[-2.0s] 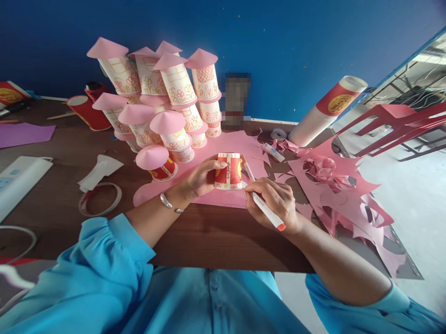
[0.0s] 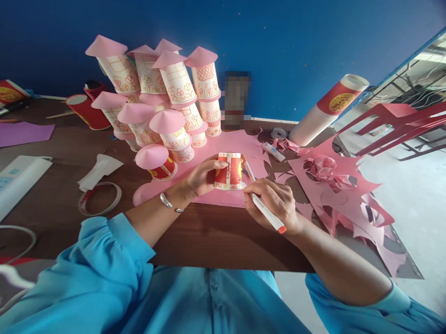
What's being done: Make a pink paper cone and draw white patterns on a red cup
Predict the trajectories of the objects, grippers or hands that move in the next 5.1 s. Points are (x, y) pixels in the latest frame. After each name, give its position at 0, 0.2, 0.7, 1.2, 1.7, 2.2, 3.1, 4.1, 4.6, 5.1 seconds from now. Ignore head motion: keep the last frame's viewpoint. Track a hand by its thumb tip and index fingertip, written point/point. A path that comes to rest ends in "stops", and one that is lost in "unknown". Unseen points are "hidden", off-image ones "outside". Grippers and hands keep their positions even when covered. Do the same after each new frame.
left hand: (228, 163)/(240, 162) (229, 163)/(240, 162) (229, 163)/(238, 164) (228, 163)/(240, 163) (228, 163)/(238, 162) (228, 164)/(238, 162) (227, 163)/(239, 162) (229, 163)/(238, 163) (225, 161)/(237, 158) (226, 162)/(238, 150)

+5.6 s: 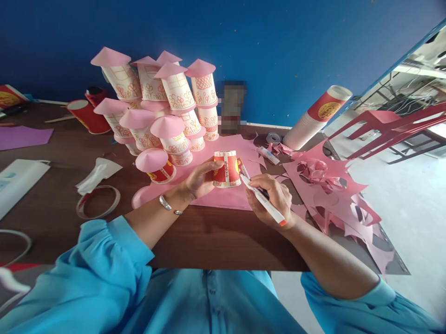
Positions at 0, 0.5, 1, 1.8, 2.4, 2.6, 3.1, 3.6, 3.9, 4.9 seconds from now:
right hand: (247, 189)/(248, 188) (242, 189)/(243, 190) (243, 187)/(242, 187) (243, 192)/(240, 193) (245, 190)/(241, 187) (245, 188)/(240, 187) (245, 190)/(240, 185) (245, 191)/(242, 184) (247, 188)/(244, 182) (241, 193)/(239, 192)

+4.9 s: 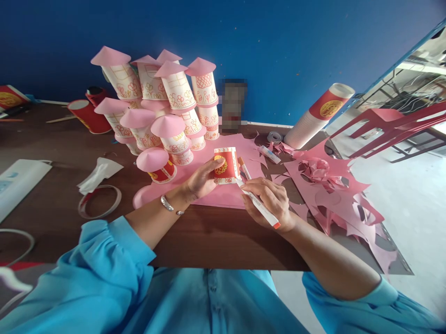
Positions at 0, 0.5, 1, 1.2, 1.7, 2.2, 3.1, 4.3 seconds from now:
left hand: (225, 157)/(237, 161) (225, 158)/(237, 164) (226, 161)/(236, 166) (228, 162)/(236, 167) stops

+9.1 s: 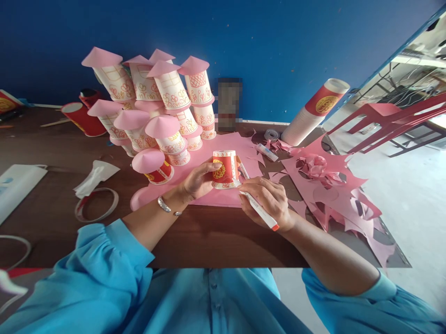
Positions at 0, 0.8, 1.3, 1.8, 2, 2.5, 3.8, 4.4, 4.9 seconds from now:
white marker with red end: (258, 208) (256, 205) (253, 205) (254, 203) (254, 204) (258, 208) (257, 205) (256, 205) (257, 196)
left hand: (223, 163)/(236, 161) (225, 169)/(236, 165) (227, 171)/(237, 166) (226, 170)/(236, 164) (226, 170)/(237, 165) (225, 169)/(236, 159) (226, 172)/(239, 163) (223, 172)/(236, 163) (218, 165)/(232, 160)
right hand: (240, 193)/(236, 191) (241, 189)/(236, 188) (238, 190)/(233, 189) (240, 187)/(236, 189) (241, 187)/(237, 191) (241, 191)/(238, 193) (242, 189)/(236, 189) (241, 189)/(237, 191) (244, 186)/(240, 178)

